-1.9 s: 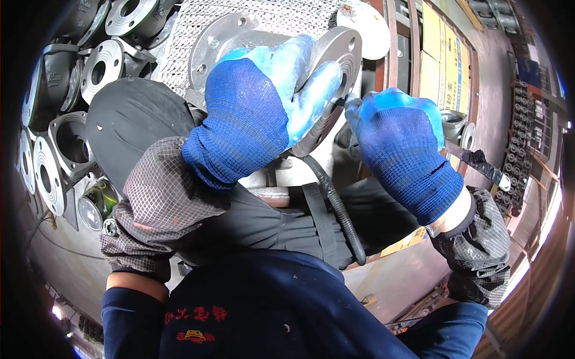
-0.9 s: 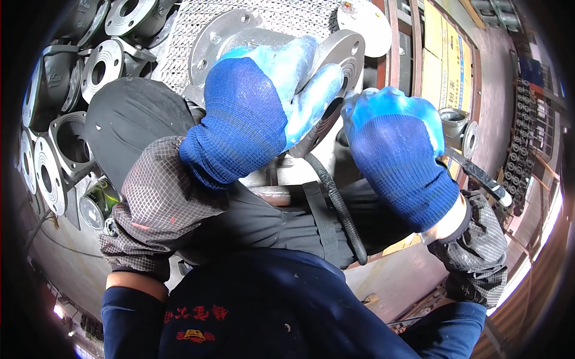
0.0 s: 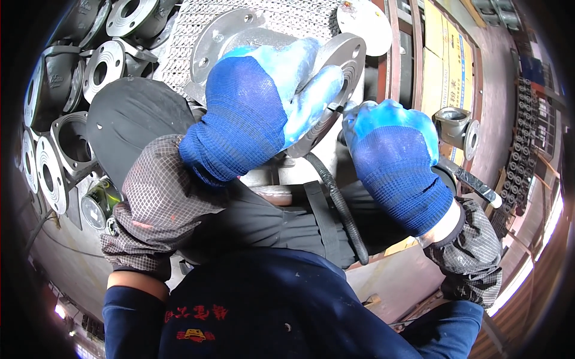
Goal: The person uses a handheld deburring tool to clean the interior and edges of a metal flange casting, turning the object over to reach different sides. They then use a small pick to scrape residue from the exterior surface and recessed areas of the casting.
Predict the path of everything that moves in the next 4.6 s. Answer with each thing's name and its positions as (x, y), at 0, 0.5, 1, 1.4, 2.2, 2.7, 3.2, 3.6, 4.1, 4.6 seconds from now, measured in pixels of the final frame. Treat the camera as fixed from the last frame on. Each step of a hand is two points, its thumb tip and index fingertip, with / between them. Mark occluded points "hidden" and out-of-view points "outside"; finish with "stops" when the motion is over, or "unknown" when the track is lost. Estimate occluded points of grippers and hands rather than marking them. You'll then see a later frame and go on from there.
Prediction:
grey flanged metal casting: (286, 81) (288, 82) (289, 83) (290, 83) (297, 84) (288, 46) (234, 8) (188, 16) outside (246, 12)
thin metal scraper with taped handle: (422, 148) (425, 147) (424, 144) (429, 139) (428, 125) (369, 93) (325, 24) outside outside (310, 23)
left hand: (328, 82)/(317, 51) (329, 82)/(317, 54) (330, 84)/(319, 55) (332, 88)/(322, 54) (327, 56)/(313, 37) outside outside (132, 14)/(157, 3) outside outside
right hand: (364, 131)/(366, 128) (373, 129)/(364, 115) (370, 139)/(363, 119) (378, 130)/(367, 118) (401, 103)/(375, 87) (366, 47)/(356, 46) outside outside outside (298, 31)/(297, 18)

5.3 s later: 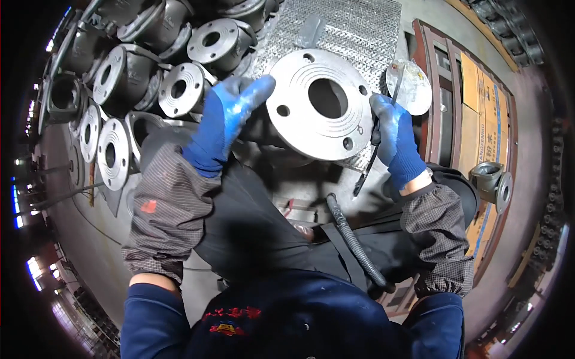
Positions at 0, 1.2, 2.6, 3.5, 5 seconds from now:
grey flanged metal casting: (319, 106) (316, 123) (498, 141) hidden (490, 141)
grey flanged metal casting: (130, 148) (130, 148) hidden (133, 164) (221, 92)
thin metal scraper with taped handle: (380, 135) hidden hidden (269, 22) hidden
left hand: (267, 83)/(265, 88) (290, 77)/(280, 76) (483, 136)/(473, 136) (111, 163)/(105, 159) (175, 95)/(191, 89)
right hand: (375, 97)/(367, 108) (352, 115)/(344, 119) (498, 141)/(499, 138) outside (261, 48)/(268, 51)

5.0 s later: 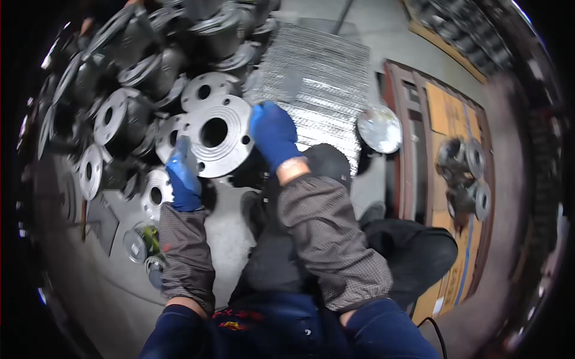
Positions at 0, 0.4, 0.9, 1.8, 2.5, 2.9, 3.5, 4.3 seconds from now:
grey flanged metal casting: (220, 144) (265, 117) (261, 117) (260, 121) (278, 134) stops
thin metal scraper with taped handle: hidden (399, 77) (357, 171) (377, 167) (380, 162) (381, 171) (381, 190) (370, 193)
pneumatic deburring tool with hose: (329, 246) (329, 246) (329, 246) (329, 246) (336, 230) (351, 234) (360, 196) (352, 193)
left hand: (182, 144)/(194, 139) (227, 110)/(241, 112) (202, 100)/(199, 106) (243, 70)/(241, 79) (332, 230)/(335, 217) (361, 248)/(354, 243) (320, 180)/(333, 193) (337, 167)/(352, 171)
right hand: (255, 107)/(260, 109) (397, 45)/(379, 40) (340, 142)/(327, 148) (373, 161)/(365, 163) (365, 156)/(368, 161) (349, 190)/(363, 201) (366, 204)/(352, 199) (354, 194)/(343, 195)

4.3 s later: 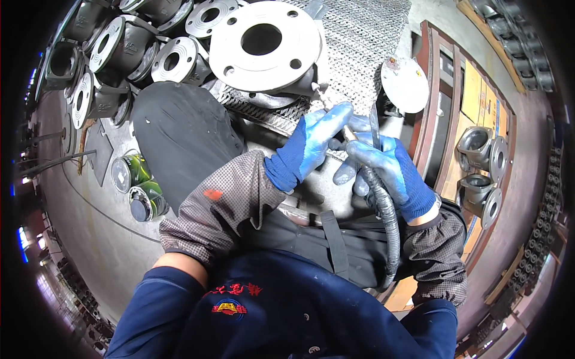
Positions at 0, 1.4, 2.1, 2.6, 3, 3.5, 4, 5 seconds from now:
grey flanged metal casting: (270, 56) (270, 56) (270, 56) (270, 56) (270, 56) (270, 56) (270, 56) (306, 85)
thin metal scraper with taped handle: (376, 148) (370, 141) (378, 140) (376, 141) hidden hidden hidden (383, 87)
pneumatic deburring tool with hose: (355, 144) (348, 142) (354, 143) (355, 143) (331, 134) (333, 130) (335, 131) (375, 99)
left hand: (340, 106)/(360, 118) (341, 107)/(355, 106) (348, 107)/(362, 118) (348, 111)/(357, 126) (321, 102)/(334, 109) (322, 99)/(333, 105) (323, 103)/(335, 115) (286, 30)/(274, 43)
right hand: (355, 144)/(342, 143) (349, 139)/(337, 152) (357, 140)/(345, 155) (356, 140)/(349, 154) (328, 139)/(321, 129) (327, 133)/(324, 120) (334, 137)/(328, 123) (371, 70)/(361, 77)

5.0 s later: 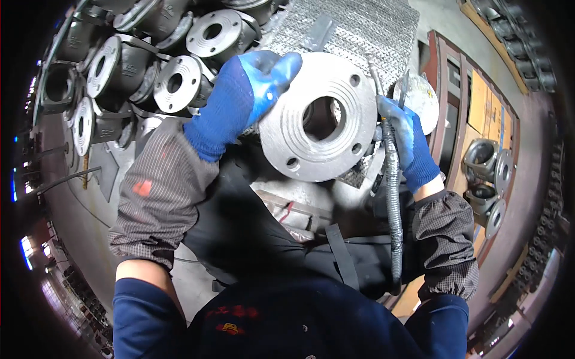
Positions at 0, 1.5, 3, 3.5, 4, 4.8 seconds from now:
grey flanged metal casting: (319, 118) (291, 138) (333, 138) (333, 134) (331, 123) (354, 126)
thin metal scraper with taped handle: (395, 117) (384, 131) hidden hidden hidden (427, 133)
pneumatic deburring tool with hose: (386, 126) (368, 117) (357, 211) (348, 207) (397, 193) (412, 140)
left hand: (299, 63)/(284, 72) (243, 83)/(258, 86) (283, 126)/(304, 119) (277, 122)/(301, 115) (286, 102)/(290, 95) (350, 83)/(336, 86)
right hand: (384, 100)/(373, 105) (365, 106)/(356, 114) (348, 224)/(355, 195) (343, 217)/(350, 185) (390, 196)/(395, 164) (413, 125)/(406, 120)

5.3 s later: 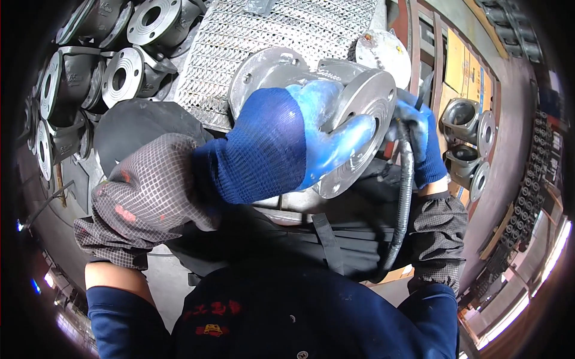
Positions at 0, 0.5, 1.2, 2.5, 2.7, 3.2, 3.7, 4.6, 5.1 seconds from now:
grey flanged metal casting: (323, 117) (324, 126) (313, 127) (312, 140) (289, 141) (233, 132) (227, 114) (233, 137) (233, 137)
thin metal scraper with taped handle: (418, 108) (414, 211) (398, 212) (391, 146) (390, 141) (350, 115) (328, 103) (333, 188) (396, 150)
pneumatic deburring tool with hose: (402, 133) (393, 197) (381, 201) (382, 140) (375, 134) (326, 101) (312, 75) (303, 185) (384, 145)
left hand: (356, 139)/(337, 113) (368, 106)/(341, 93) (367, 125)/(337, 98) (309, 155)/(305, 129) (251, 132)/(245, 97) (166, 115)/(179, 96) (158, 92)/(183, 85) (297, 161)/(326, 147) (301, 78)/(296, 48)
right hand: (401, 103)/(392, 93) (399, 215)/(384, 202) (372, 210)/(364, 197) (387, 123)/(366, 117) (389, 130)/(361, 114) (332, 114)/(312, 97) (319, 72)/(297, 61) (306, 181)/(284, 205) (373, 144)/(370, 140)

